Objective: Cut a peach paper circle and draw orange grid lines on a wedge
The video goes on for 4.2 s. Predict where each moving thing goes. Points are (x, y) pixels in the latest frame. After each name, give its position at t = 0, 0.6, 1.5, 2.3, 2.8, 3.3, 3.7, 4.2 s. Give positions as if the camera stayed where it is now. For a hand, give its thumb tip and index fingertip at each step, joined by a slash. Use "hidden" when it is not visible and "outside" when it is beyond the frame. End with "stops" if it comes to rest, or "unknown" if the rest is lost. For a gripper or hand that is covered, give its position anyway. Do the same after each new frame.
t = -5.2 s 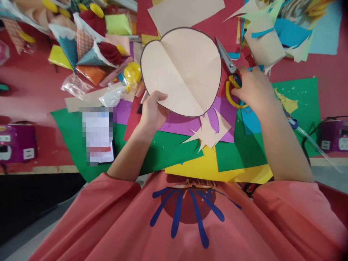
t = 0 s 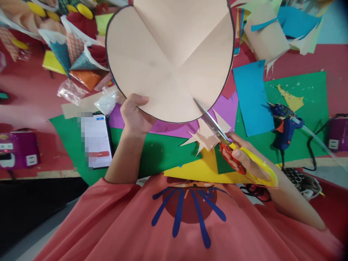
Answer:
peach paper circle with black outline: (172, 58) (173, 58) (193, 69) (192, 68) (193, 69) (196, 71) stops
left hand: (147, 99)/(148, 69) (146, 100)/(150, 78) (160, 108)/(163, 88) (160, 108)/(165, 90) (159, 108)/(164, 91) (160, 108)/(167, 90) (161, 109)/(167, 94) (161, 109)/(168, 95)
right hand: (228, 151)/(219, 143) (227, 155)/(220, 144) (248, 155)/(226, 150) (234, 153)/(225, 150) (244, 159)/(222, 147) (248, 155)/(226, 151) (234, 147)/(219, 147) (232, 148)/(219, 146)

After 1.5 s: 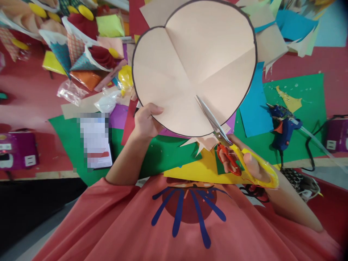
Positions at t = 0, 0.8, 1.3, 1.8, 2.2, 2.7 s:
left hand: (161, 109)/(164, 89) (160, 109)/(166, 91) (160, 108)/(164, 92) (160, 109)/(167, 91) (161, 110)/(167, 95) (161, 110)/(168, 96)
right hand: (247, 155)/(226, 151) (233, 153)/(224, 150) (244, 159)/(222, 148) (248, 156)/(226, 152) (234, 148)/(219, 147) (231, 148)/(219, 146)

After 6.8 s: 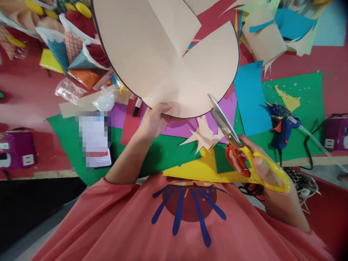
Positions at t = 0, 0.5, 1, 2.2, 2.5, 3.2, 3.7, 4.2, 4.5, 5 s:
peach paper circle with black outline: (169, 54) (169, 54) (169, 55) (168, 55) (167, 55) (178, 66) (178, 64) (189, 89) (186, 91) (187, 86)
left hand: (171, 104)/(172, 88) (170, 104)/(172, 86) (168, 104)/(175, 90) (169, 105)/(174, 101) (168, 104)/(171, 101) (177, 111)/(179, 110) (176, 110)/(179, 108) (171, 101)/(175, 91) (174, 100)/(169, 83) (173, 96)/(166, 80)

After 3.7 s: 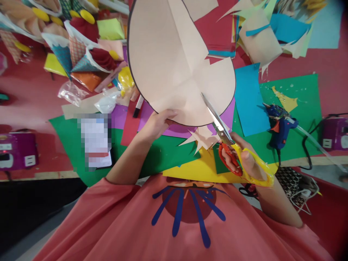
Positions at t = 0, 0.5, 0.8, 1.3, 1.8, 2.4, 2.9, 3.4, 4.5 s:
peach paper circle with black outline: (177, 67) (188, 90) (185, 92) (186, 87) (178, 84) (184, 86) (181, 88) (176, 87) (178, 89)
left hand: (176, 111)/(178, 109) (170, 103)/(174, 93) (173, 101)/(169, 85) (172, 98)/(165, 82) (169, 97)/(162, 83) (172, 100)/(169, 90) (172, 101)/(168, 89) (173, 101)/(168, 89) (175, 102)/(171, 91)
right hand: (244, 153)/(225, 148) (238, 152)/(231, 148) (240, 152)/(234, 148) (238, 158)/(227, 146) (250, 163)/(228, 147) (237, 157)/(226, 146) (233, 158)/(223, 144) (243, 160)/(224, 145) (243, 162)/(223, 144)

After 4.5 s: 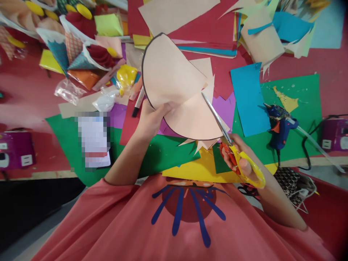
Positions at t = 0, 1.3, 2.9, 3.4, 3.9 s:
peach paper circle with black outline: (178, 88) (179, 82) (167, 79) (155, 30) (173, 14)
scissors with red and yellow handles: (231, 144) (249, 131) (225, 60) stops
peach paper wedge: hidden hidden (217, 81) (234, 82) (220, 88)
spiky peach paper scrap: (204, 144) (204, 144) (204, 144) (205, 122) (206, 123)
left hand: (175, 102)/(171, 90) (170, 99)/(165, 92) (161, 95)/(151, 84) (149, 64)/(133, 52) (181, 79)/(175, 61)
right hand: (243, 163)/(223, 145) (257, 146)/(237, 131) (223, 99)/(214, 82) (246, 86)/(240, 89) (233, 88)/(230, 93)

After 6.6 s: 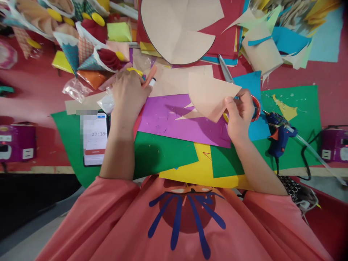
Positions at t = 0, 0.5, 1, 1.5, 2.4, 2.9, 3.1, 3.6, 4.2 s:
peach paper wedge: (211, 96) (198, 103) (199, 120) (190, 112) (195, 118) (192, 127) stops
orange pen: (150, 77) (142, 58) (203, 103) (216, 123) (227, 110) (225, 101) (226, 99) (223, 113) (223, 115)
spiky peach paper scrap: (195, 112) (209, 86) stops
left hand: (151, 90)/(144, 86) (142, 78)/(141, 74) (193, 109)/(194, 109) (203, 125)/(199, 124) (199, 127)/(203, 116) (193, 133)/(200, 125) stops
right hand: (226, 98)/(224, 98) (210, 98)/(216, 107) (204, 116)/(205, 114) (206, 116)/(194, 115) (248, 93)/(215, 96) (248, 83)/(215, 93) (237, 78)/(212, 96) (210, 107)/(209, 112) (211, 109)/(209, 115)

